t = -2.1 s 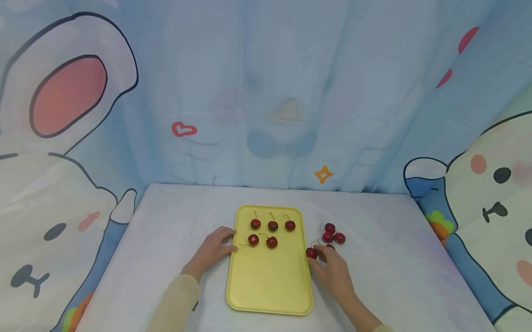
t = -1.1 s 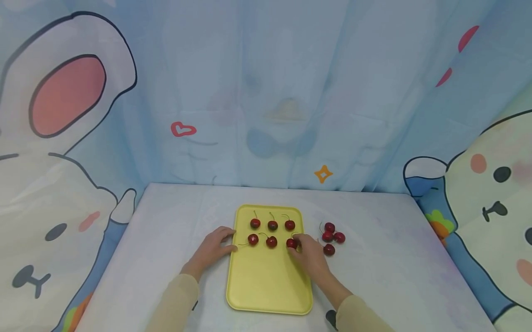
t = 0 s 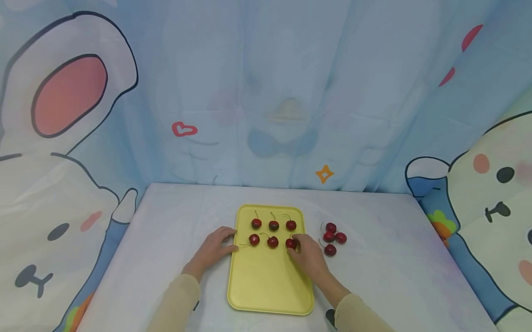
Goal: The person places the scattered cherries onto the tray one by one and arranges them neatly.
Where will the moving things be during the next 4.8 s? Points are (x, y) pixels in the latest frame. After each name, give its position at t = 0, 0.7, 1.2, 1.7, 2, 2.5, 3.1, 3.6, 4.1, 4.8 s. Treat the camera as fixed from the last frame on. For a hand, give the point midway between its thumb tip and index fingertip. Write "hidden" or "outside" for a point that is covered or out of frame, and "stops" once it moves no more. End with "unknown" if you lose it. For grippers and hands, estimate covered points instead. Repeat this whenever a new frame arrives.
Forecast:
dark red cherry: (330, 250) (330, 250) (330, 250) (330, 250) (330, 250) (330, 250) (329, 249) (321, 244) (304, 251) (289, 261)
right hand: (304, 241) (313, 241) (338, 245) (347, 246) (347, 247) (345, 245) (342, 245) (334, 241) (317, 248) (303, 257)

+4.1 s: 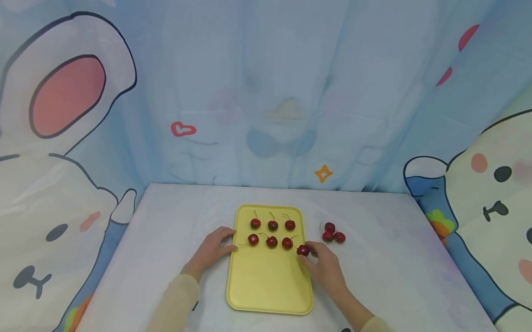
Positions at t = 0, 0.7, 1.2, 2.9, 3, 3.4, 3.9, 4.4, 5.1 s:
dark red cherry: (303, 251) (289, 261) stops
right hand: (316, 248) (302, 257) (301, 258) (355, 242) (356, 241) (355, 236) (353, 233) (353, 232) (347, 230)

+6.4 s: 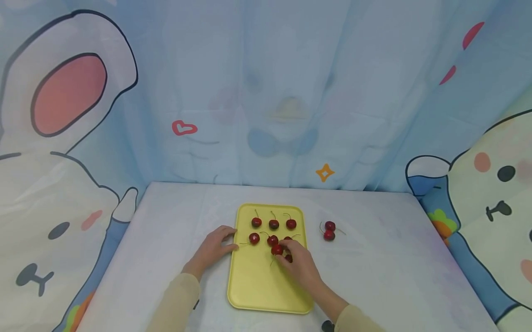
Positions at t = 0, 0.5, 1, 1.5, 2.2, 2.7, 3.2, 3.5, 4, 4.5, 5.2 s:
red cherry: (329, 235) (329, 235) (329, 235) (329, 235) (329, 235) (329, 235) (329, 235) (329, 235) (330, 234) (327, 234) (284, 238)
right hand: (293, 247) (286, 249) (286, 251) (286, 252) (298, 239) (328, 230) (342, 231) (343, 231) (343, 231) (340, 231) (297, 236)

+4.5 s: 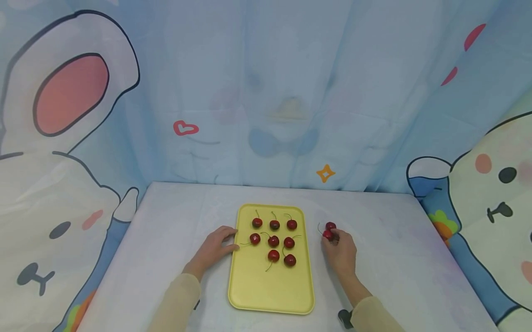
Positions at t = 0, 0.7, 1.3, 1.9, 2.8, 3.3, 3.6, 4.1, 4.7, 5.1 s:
red cherry: (327, 234) (284, 239) (259, 252) (253, 256) stops
right hand: (341, 232) (298, 237) (273, 251) (267, 253) (266, 253) (275, 247) (294, 237) (339, 229) (347, 228) (347, 224)

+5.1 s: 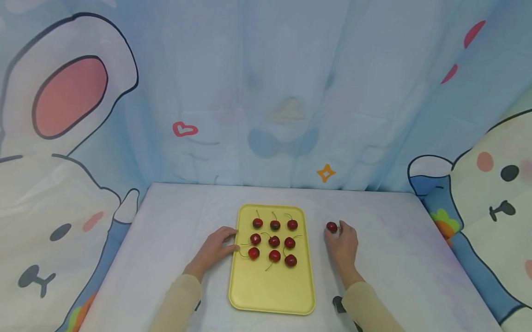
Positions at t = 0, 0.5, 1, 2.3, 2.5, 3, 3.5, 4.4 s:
dark red cherry: (332, 227) (333, 227) (327, 225) (267, 257) (262, 262) (254, 272) (252, 276) (250, 278)
right hand: (347, 224) (345, 223) (339, 222) (280, 255) (275, 260) (266, 270) (264, 274) (263, 276)

